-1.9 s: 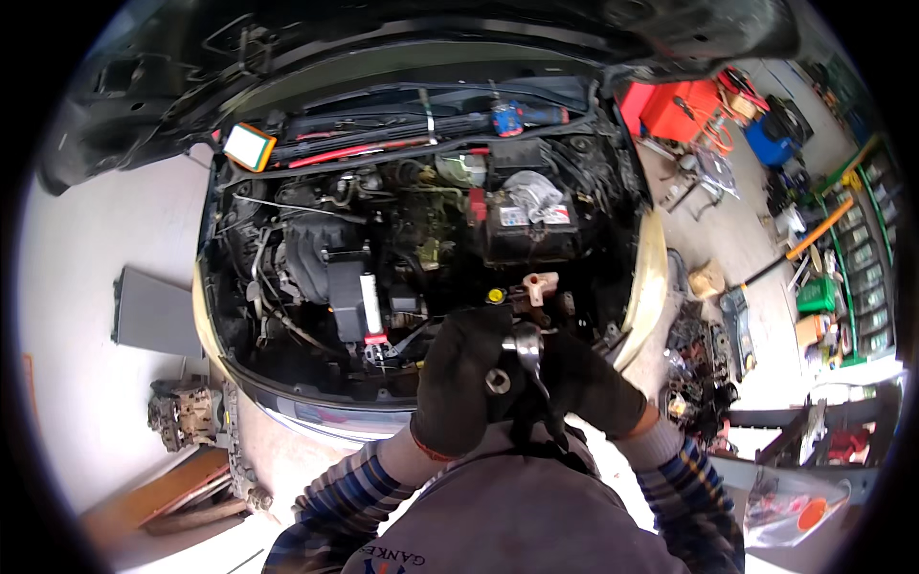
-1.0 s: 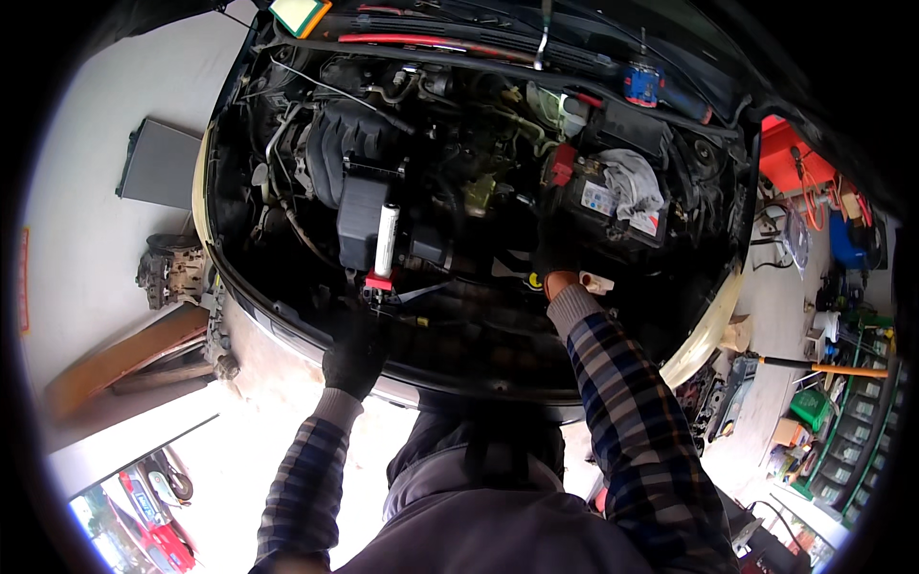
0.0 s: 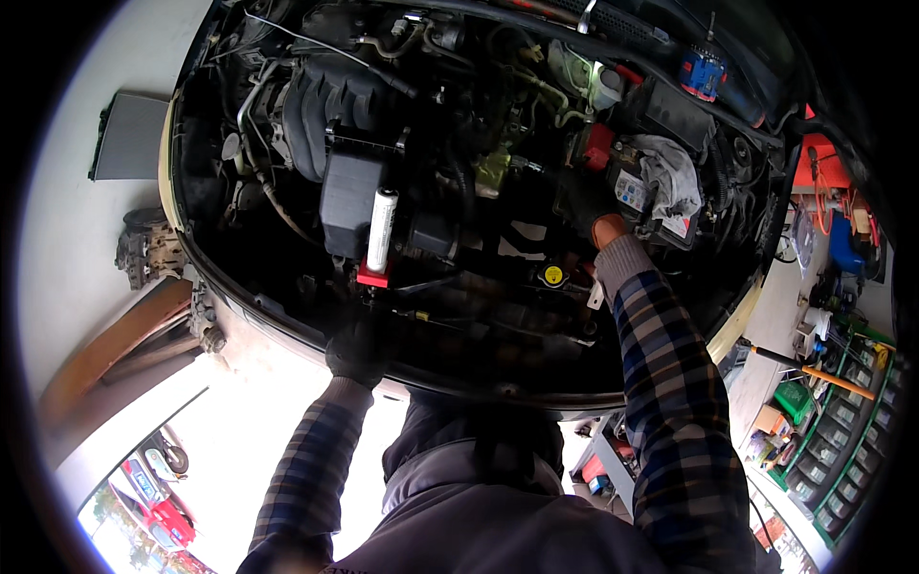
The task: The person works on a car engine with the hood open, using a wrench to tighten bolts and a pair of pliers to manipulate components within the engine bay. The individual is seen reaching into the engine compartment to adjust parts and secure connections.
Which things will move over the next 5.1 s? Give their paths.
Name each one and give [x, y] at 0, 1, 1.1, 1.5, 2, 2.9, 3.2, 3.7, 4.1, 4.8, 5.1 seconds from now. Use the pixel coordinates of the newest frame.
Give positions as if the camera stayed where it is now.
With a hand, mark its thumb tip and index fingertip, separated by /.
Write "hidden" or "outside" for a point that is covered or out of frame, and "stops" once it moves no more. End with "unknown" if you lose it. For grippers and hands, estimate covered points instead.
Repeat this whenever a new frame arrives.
ratchet wrench with dark handle: [554, 175] [536, 180] [515, 181] [521, 196] [527, 202] [524, 204] [525, 201] [529, 205] [535, 206] [524, 199] [517, 198]
left hand: [394, 327]/[380, 315] [389, 331]/[381, 321] [372, 339]/[363, 328] [367, 336]/[355, 324] [374, 335]/[366, 329] [379, 331]/[372, 327] [378, 329]/[374, 318] [377, 330]/[370, 320] [376, 334]/[368, 328] [374, 340]/[358, 329] [372, 338]/[360, 330]
right hand: [559, 192]/[552, 174] [537, 184]/[536, 182] [517, 179]/[515, 174] [507, 228]/[511, 212] [501, 233]/[517, 221] [499, 230]/[493, 239] [507, 223]/[498, 226] [513, 233]/[507, 243] [509, 231]/[504, 239] [500, 238]/[499, 234] [476, 218]/[477, 213]

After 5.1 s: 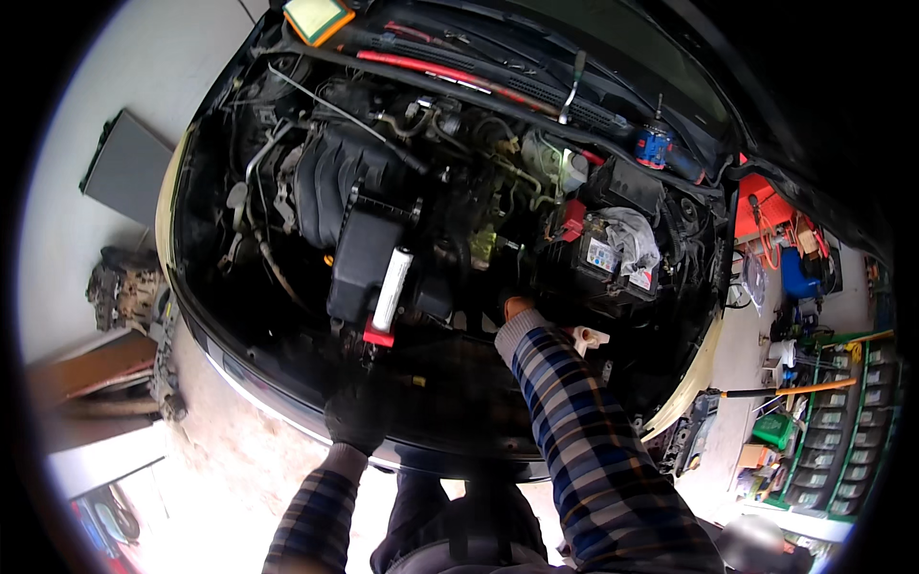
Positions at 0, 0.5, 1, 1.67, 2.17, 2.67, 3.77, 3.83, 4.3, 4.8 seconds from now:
ratchet wrench with dark handle: [517, 270] [510, 306] [630, 532] [650, 521] [648, 527] [560, 524] [569, 474] [569, 474] [569, 474] hidden
left hand: [387, 389]/[374, 381] [382, 391]/[374, 379] [607, 554]/[651, 526] [664, 550]/[670, 534] [662, 551]/[680, 533] [462, 506]/[456, 503] [456, 539]/[452, 533] [446, 527]/[443, 525] [453, 495]/[454, 485] [429, 527]/[424, 511]
right hand: [480, 287]/[480, 283] [493, 340]/[495, 330] outside/[681, 536] [642, 541]/[663, 514] [651, 540]/[663, 528] [558, 525]/[558, 521] [557, 555]/[558, 558] [563, 556]/[564, 560] [634, 502]/[635, 508] [616, 409]/[619, 392]

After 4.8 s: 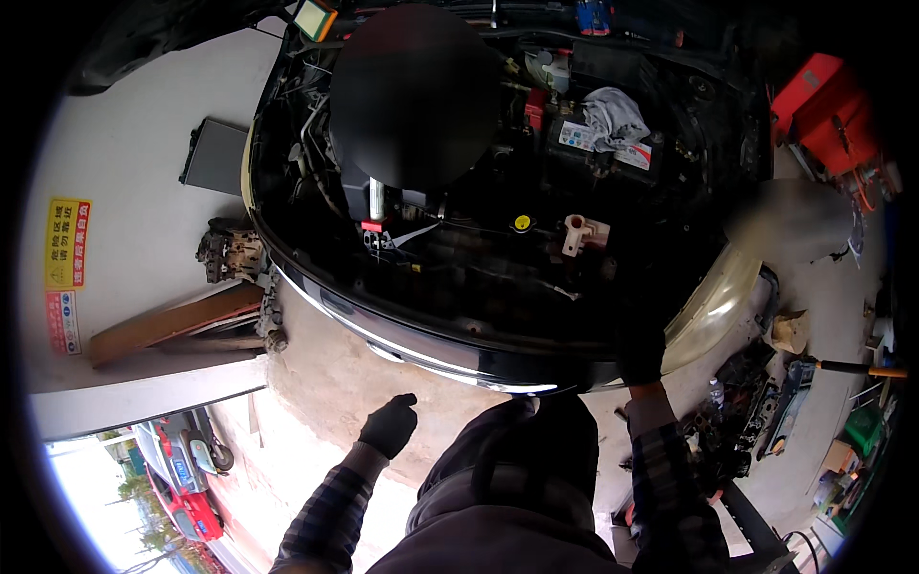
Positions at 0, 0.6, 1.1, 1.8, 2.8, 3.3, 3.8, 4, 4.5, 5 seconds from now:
left hand: [410, 414]/[412, 400] [331, 143]/[338, 131] [378, 65]/[381, 56] [368, 71]/[370, 58] stops
right hand: [620, 318]/[624, 297] [618, 335]/[636, 315] [630, 356]/[645, 337] [628, 360]/[637, 345] [626, 340]/[628, 325] [626, 341]/[626, 325] [629, 336]/[628, 320] [628, 337]/[627, 319] stops

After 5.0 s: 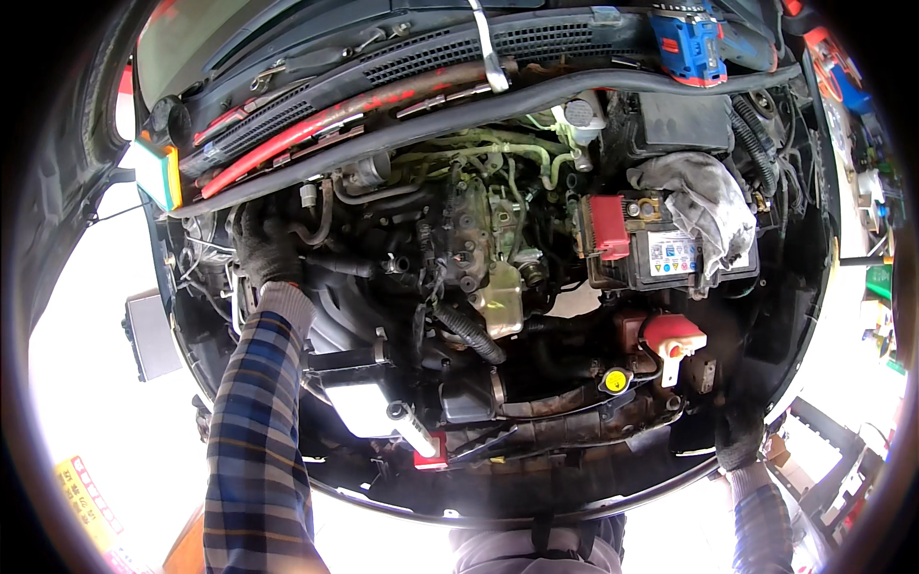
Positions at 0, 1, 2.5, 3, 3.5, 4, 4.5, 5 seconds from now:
left hand: [271, 218]/[259, 195] [276, 214]/[264, 197] [270, 221]/[263, 210] [265, 237]/[263, 219] [260, 234]/[255, 222] [264, 226]/[268, 217] [269, 217]/[267, 206] [275, 208]/[266, 195]
right hand: [729, 421]/[726, 400] [521, 166]/[514, 155] [517, 166]/[519, 164] [511, 158]/[514, 160] [513, 161]/[515, 165] [520, 164]/[522, 171] [516, 167]/[513, 164] [527, 175]/[526, 169]

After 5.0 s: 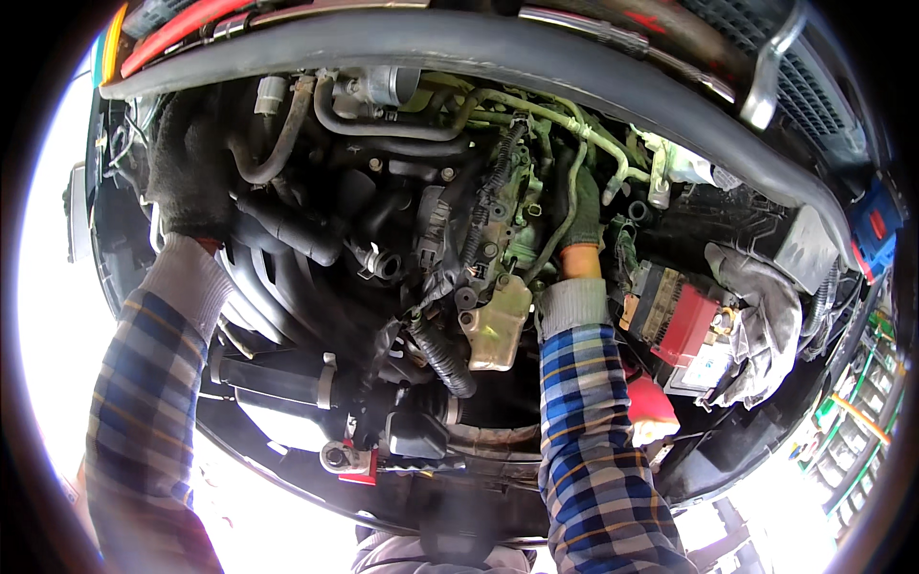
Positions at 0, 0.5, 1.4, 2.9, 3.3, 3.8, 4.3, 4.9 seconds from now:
right hand: [566, 163]/[564, 153] [572, 172]/[564, 163] [554, 114]/[524, 128] [438, 239]/[429, 192] [542, 127]/[541, 95] [559, 219]/[562, 211] [468, 196]/[465, 178] [558, 292]/[566, 274]

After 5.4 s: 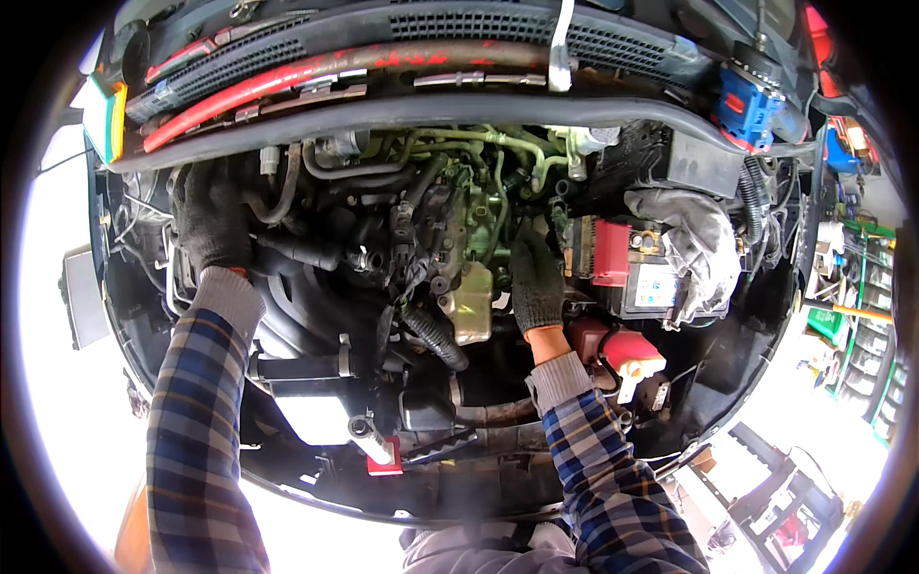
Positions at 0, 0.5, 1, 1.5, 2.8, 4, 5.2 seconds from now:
red-handled long pliers: [210, 43] [210, 43] [210, 43] [156, 83] [678, 425] [520, 241] [516, 225]
right hand: [518, 248]/[524, 235] [600, 422]/[602, 401] [624, 466]/[626, 448] [192, 82]/[178, 45] [624, 454]/[615, 417] [511, 261]/[510, 235] [517, 258]/[513, 224]

